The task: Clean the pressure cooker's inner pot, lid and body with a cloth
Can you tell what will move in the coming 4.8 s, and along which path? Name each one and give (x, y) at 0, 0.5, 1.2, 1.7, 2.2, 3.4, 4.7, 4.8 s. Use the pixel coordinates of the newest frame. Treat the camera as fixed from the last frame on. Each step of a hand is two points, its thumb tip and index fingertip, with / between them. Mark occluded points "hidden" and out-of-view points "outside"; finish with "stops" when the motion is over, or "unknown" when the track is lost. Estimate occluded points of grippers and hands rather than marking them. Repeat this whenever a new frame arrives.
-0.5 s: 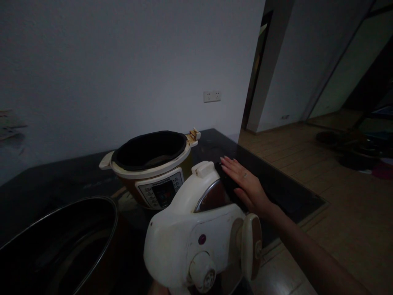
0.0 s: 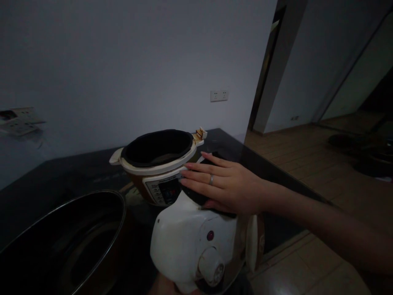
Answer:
white and steel pressure cooker lid: hidden (211, 230) (208, 234) (215, 217) (217, 221) hidden (223, 232) (221, 232)
dark cloth: (206, 187) (192, 202) (194, 207) (187, 229) (186, 224) (211, 269) (223, 282) (233, 288)
right hand: (200, 205)/(184, 183) (168, 230)/(164, 209) (173, 244)/(166, 201) outside (162, 275)/(144, 241) outside outside outside

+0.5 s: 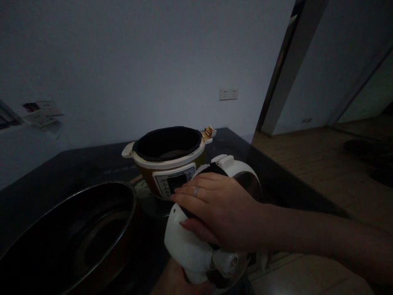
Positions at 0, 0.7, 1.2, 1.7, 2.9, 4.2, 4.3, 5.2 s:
white and steel pressure cooker lid: (216, 228) (214, 232) (221, 215) (225, 219) hidden (229, 230) (227, 231) (220, 230)
dark cloth: (203, 198) (205, 202) (196, 224) (196, 219) (217, 265) (228, 279) (238, 286) (237, 276)
left hand: (203, 282)/(195, 246) (210, 280)/(204, 244) (211, 243)/(209, 231) (204, 234)/(199, 212) unknown
right hand: (180, 222)/(175, 203) (185, 236)/(177, 195) outside/(181, 287) (173, 264)/(157, 231) outside outside outside outside

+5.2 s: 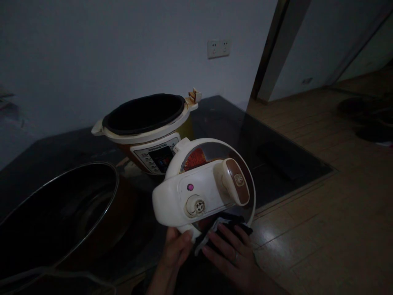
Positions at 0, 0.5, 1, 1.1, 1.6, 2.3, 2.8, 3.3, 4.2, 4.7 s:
white and steel pressure cooker lid: (208, 195) (210, 196) (210, 197) (210, 197) (210, 198) stops
dark cloth: (223, 229) (241, 224) (254, 194) (253, 182) (247, 166) (233, 151) (199, 156) (226, 155) (260, 197) (256, 191)
left hand: (189, 231)/(187, 200) (194, 231)/(188, 200) (195, 232)/(191, 202) (194, 232)/(190, 203) (192, 231)/(188, 206) (195, 232)/(195, 207) stops
right hand: (222, 254)/(202, 250) (237, 244)/(226, 230) (257, 204)/(252, 185) (255, 197)/(253, 179) (251, 170)/(247, 159) (238, 155)/(231, 149) (199, 151)/(188, 152) (233, 167)/(223, 154) (252, 223)/(246, 200) (258, 210)/(254, 191)

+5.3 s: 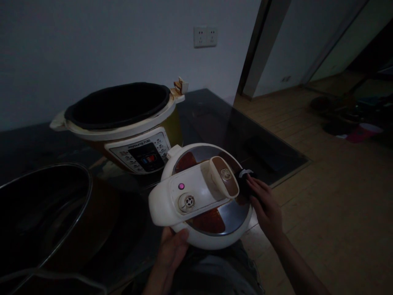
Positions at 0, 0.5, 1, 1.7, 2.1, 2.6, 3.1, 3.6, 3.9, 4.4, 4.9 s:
dark cloth: (247, 184) (218, 226) (209, 228) (212, 149) (185, 161) (190, 170) (194, 168) (214, 158) (212, 155) (229, 160) (253, 211)
left hand: (185, 230)/(184, 203) (187, 228)/(185, 203) (176, 251)/(176, 222) (186, 233)/(183, 203) (186, 232)/(182, 203) (186, 231)/(183, 205) (186, 230)/(181, 204) (184, 232)/(182, 207) (187, 235)/(184, 204) (189, 235)/(183, 205) (189, 236)/(185, 207)
right hand: (250, 197)/(249, 180) (225, 254)/(211, 230) (217, 257)/(203, 234) (223, 160)/(213, 150) (194, 164)/(180, 169) (196, 163)/(188, 172) (208, 155)/(198, 164) (237, 174)/(226, 164) (230, 168)/(216, 156) (239, 183)/(229, 171) (247, 226)/(239, 213)

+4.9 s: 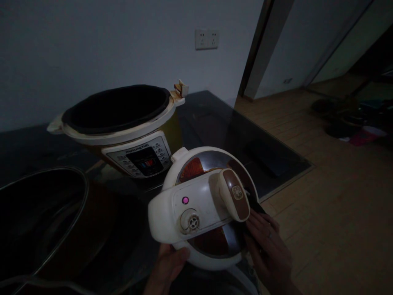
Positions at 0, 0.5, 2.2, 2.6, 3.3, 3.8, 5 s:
dark cloth: (254, 220) (218, 221) (190, 227) (207, 219) (189, 212) (196, 214) (217, 183)
left hand: (187, 247)/(184, 213) (189, 250)/(187, 221) (191, 234)/(186, 210) (188, 248)/(184, 220) (188, 251)/(184, 219) (188, 251)/(184, 221) (187, 250)/(184, 216)
right hand: (248, 236)/(240, 222) (229, 244)/(214, 226) (190, 267)/(173, 268) (211, 239)/(199, 223) (189, 232)/(174, 218) (189, 231)/(183, 213) (217, 193)/(205, 185)

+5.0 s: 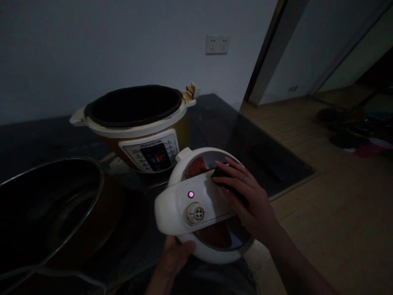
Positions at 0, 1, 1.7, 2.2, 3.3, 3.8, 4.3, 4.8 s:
dark cloth: (226, 180) (225, 171) (232, 182) (245, 189) (240, 209) (230, 202) (239, 210) (241, 216)
right hand: (225, 190)/(214, 181) (220, 207)/(216, 206) (225, 182)/(220, 187) (244, 192)/(239, 174) (243, 208)/(235, 191) (231, 207)/(224, 184) (240, 205)/(226, 201) (242, 211)/(228, 213)

